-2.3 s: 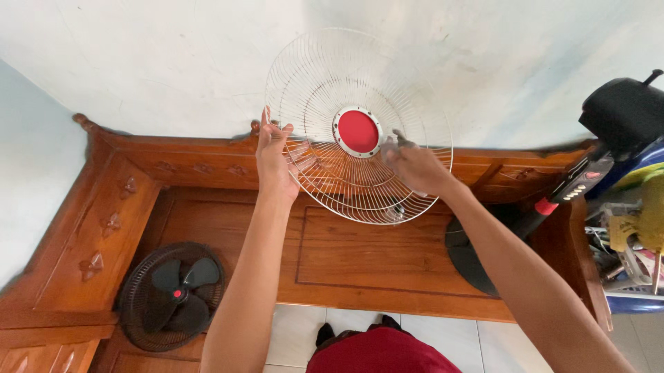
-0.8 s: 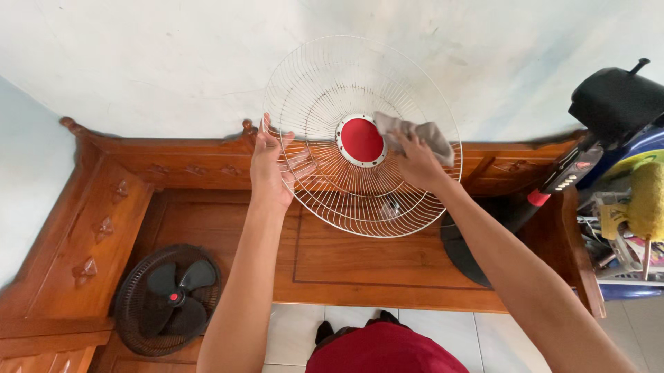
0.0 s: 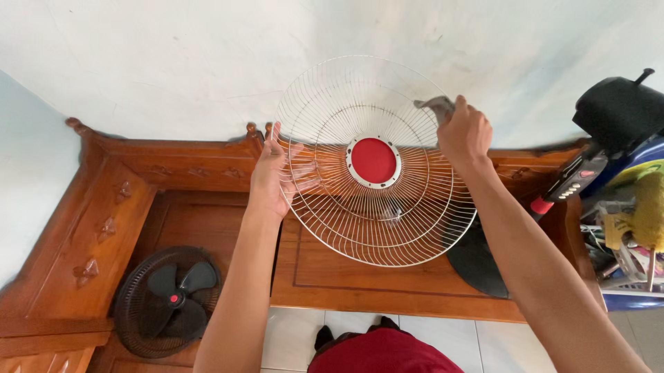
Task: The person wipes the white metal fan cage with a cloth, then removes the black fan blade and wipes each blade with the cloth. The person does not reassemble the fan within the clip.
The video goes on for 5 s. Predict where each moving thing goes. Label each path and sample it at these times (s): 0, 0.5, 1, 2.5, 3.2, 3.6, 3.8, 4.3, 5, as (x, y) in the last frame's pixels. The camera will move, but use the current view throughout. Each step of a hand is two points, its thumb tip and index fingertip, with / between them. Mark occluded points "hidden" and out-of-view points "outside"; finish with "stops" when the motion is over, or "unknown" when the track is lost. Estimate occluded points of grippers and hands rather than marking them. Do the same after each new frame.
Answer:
white wire fan cage with red center: (373, 161) (377, 161) (389, 180) (384, 189) (360, 169) (362, 168) (367, 165) stops
grey cloth: (438, 108) (415, 112) (414, 125) (385, 127) (364, 142) (369, 159) (375, 155) (372, 164) (386, 154)
left hand: (271, 140)/(276, 124) (287, 145)/(283, 121) (293, 147)/(298, 132) (301, 158)/(303, 162) (296, 176)/(289, 134) (303, 174)/(289, 138) (307, 151)/(290, 135) (305, 150)/(294, 134) (300, 153)/(289, 135)
right hand: (445, 111)/(459, 109) (410, 129)/(416, 111) (409, 127)/(414, 123) (385, 143)/(390, 122) (369, 162)/(368, 159) (365, 174)/(366, 157) (355, 173)/(361, 154) (359, 182)/(361, 165) (370, 172)/(373, 153)

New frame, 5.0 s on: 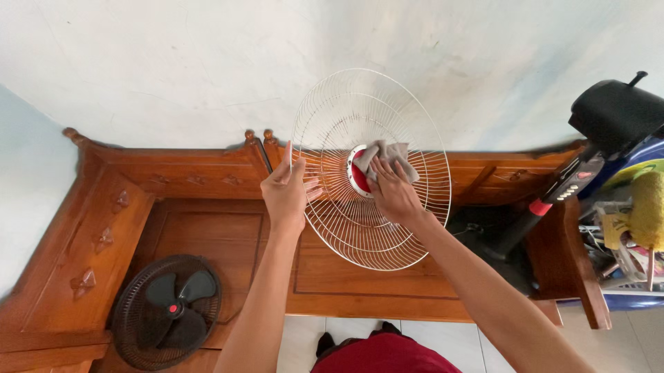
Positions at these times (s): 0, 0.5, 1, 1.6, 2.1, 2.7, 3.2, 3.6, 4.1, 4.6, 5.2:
white wire fan cage with red center: (368, 170) (369, 165) (374, 167) (378, 166) (376, 161) (369, 167) (365, 163) (375, 161) (380, 164) stops
grey cloth: (386, 160) (389, 153) (391, 157) (388, 157) (387, 164) (377, 169) (377, 166) (377, 173) (375, 153) (405, 143) (383, 162)
left hand: (301, 160)/(289, 142) (299, 153)/(287, 134) (306, 151)/(295, 132) (305, 145)/(296, 125) (304, 147)/(293, 125) (305, 152)/(291, 126) (300, 151)/(287, 120) (308, 158)/(293, 130) (303, 170)/(293, 131) (306, 170)/(295, 131) (299, 170)/(288, 130)
right hand: (371, 178)/(373, 158) (371, 168)/(370, 150) (372, 170)/(373, 149) (372, 174)/(366, 156) (365, 184)/(363, 165) (366, 191)/(364, 173) (367, 190)/(364, 175) (361, 193)/(359, 173) (358, 170)/(355, 166) (386, 154)/(388, 164) (361, 203)/(359, 186)

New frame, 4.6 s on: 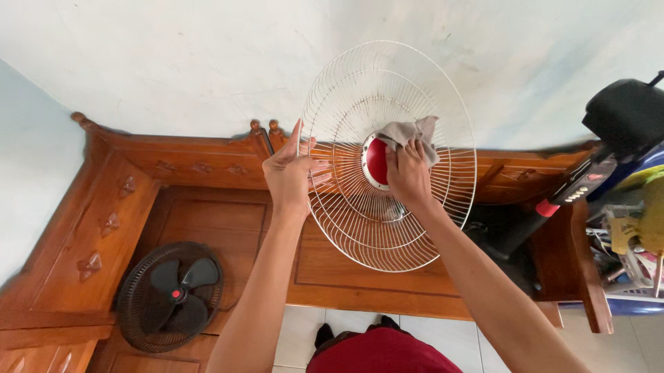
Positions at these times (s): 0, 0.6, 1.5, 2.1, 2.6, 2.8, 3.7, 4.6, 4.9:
grey cloth: (411, 138) (388, 155) (391, 155) (396, 152) (399, 144) (403, 150) (398, 166) (422, 149) (411, 153)
left hand: (311, 161)/(302, 120) (304, 161)/(294, 120) (305, 167)/(294, 127) (303, 163)/(294, 121) (310, 139)/(296, 121) (310, 141)/(297, 123) (298, 147)/(283, 126) (305, 147)/(291, 119) (308, 147)/(293, 118)
right hand: (391, 148)/(393, 158) (365, 196)/(363, 179) (364, 172)/(355, 147) (362, 180)/(356, 144) (363, 175)/(355, 141) (365, 171)/(366, 131) (361, 203)/(354, 167) (398, 172)/(393, 153) (377, 168)/(375, 126)

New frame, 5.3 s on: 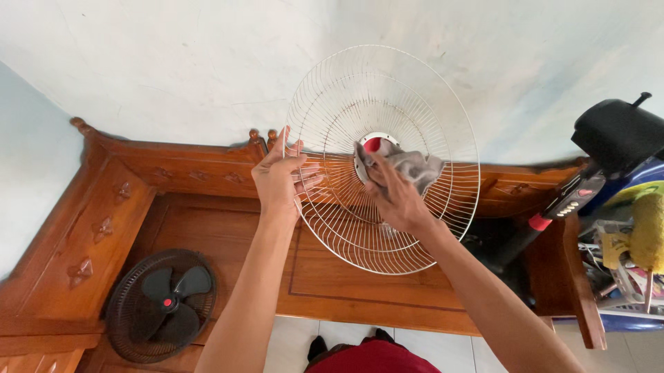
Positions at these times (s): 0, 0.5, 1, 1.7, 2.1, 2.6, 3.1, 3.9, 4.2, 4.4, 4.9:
white wire fan cage with red center: (382, 160) (392, 157) (385, 162) (369, 157) (386, 155) (391, 156) (388, 159) (378, 165) (350, 179) (314, 174) (315, 153)
grey cloth: (403, 169) (416, 159) (400, 166) (388, 173) (416, 160) (411, 159) (413, 167) (398, 179) (414, 187) (441, 197) (430, 208)
left hand: (303, 158)/(289, 127) (303, 160)/(293, 123) (297, 167)/(289, 127) (288, 165)/(279, 125) (300, 166)/(289, 124) (303, 165)/(292, 123) (303, 166)/(290, 127) (293, 172)/(281, 137) (262, 188)/(251, 160) (228, 195)/(210, 163) (231, 201)/(208, 184)
right hand: (371, 179)/(370, 151) (374, 171)/(381, 151) (371, 179)/(367, 159) (366, 190)/(365, 173) (390, 171)/(396, 147) (383, 171)/(387, 145) (377, 187)/(371, 152) (400, 191)/(390, 182) (429, 170)/(420, 149) (435, 155)/(445, 152) (428, 160)/(407, 164)

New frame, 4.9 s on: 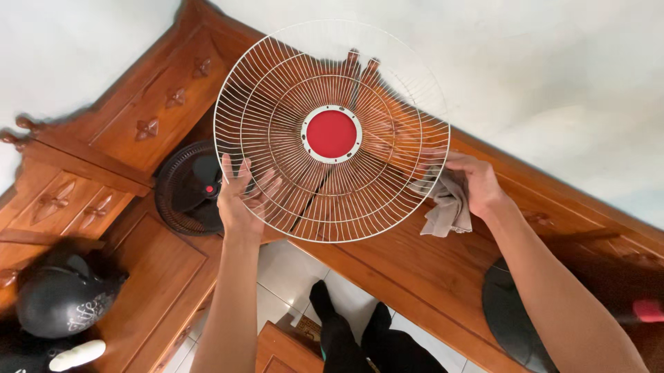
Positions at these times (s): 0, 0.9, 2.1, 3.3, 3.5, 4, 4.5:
white wire fan cage with red center: (332, 134) (359, 147) (564, 268) stops
grey cloth: (445, 202) (461, 216) (453, 175) (402, 174) (405, 170) (433, 158) (461, 159)
black four-leaf fan blade: (213, 190) (213, 190) (213, 190) (319, 132) (325, 133) (347, 116) (370, 119)
small red blade cap: (210, 190) (210, 190) (210, 190) (210, 190) (210, 190) (348, 112) (373, 113)
black plastic locking ring: hidden (157, 152) hidden (318, 131) (319, 130) (268, 130) (269, 133)
left hand: (245, 175)/(225, 157) (280, 180)/(268, 182) (290, 139)/(281, 132) (321, 144)/(315, 117) (326, 139)/(315, 113) (281, 130)/(260, 110) (268, 140)/(265, 122)
right hand: (449, 152)/(427, 155) (440, 173)/(449, 175) (446, 133)/(448, 130) (370, 136)/(381, 111) (375, 130)/(389, 114) (417, 115)/(415, 108) (446, 113)/(443, 104)

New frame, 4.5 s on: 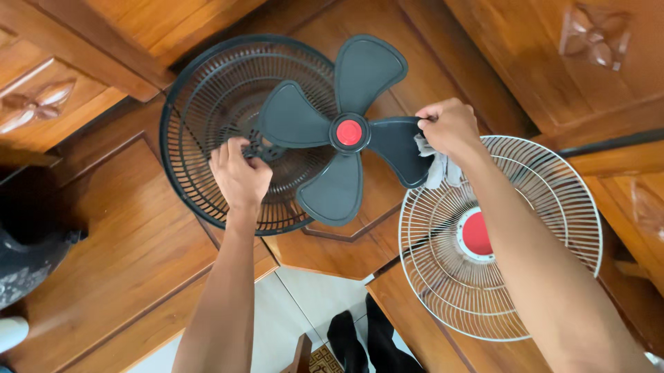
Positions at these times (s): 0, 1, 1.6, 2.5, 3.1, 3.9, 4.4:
grey cloth: (439, 166) (445, 177) (454, 167) (427, 166) (426, 168) (384, 151) (401, 144)
black four-leaf fan blade: (349, 134) (360, 137) (361, 121) (341, 106) (350, 103) (363, 109) (377, 102)
small red blade cap: (349, 133) (256, 157) (170, 318) stops
left hand: (250, 160)/(245, 143) (259, 159)/(250, 141) (336, 176)/(348, 161) (352, 168)/(345, 134) (358, 160)/(352, 128) (346, 134)/(367, 137) (361, 156)/(362, 138)
right hand: (421, 123)/(417, 114) (430, 137)/(428, 131) (433, 123)/(429, 122) (439, 146)/(433, 152) (440, 135)/(430, 131) (377, 179)/(370, 151) (404, 146)/(399, 128)

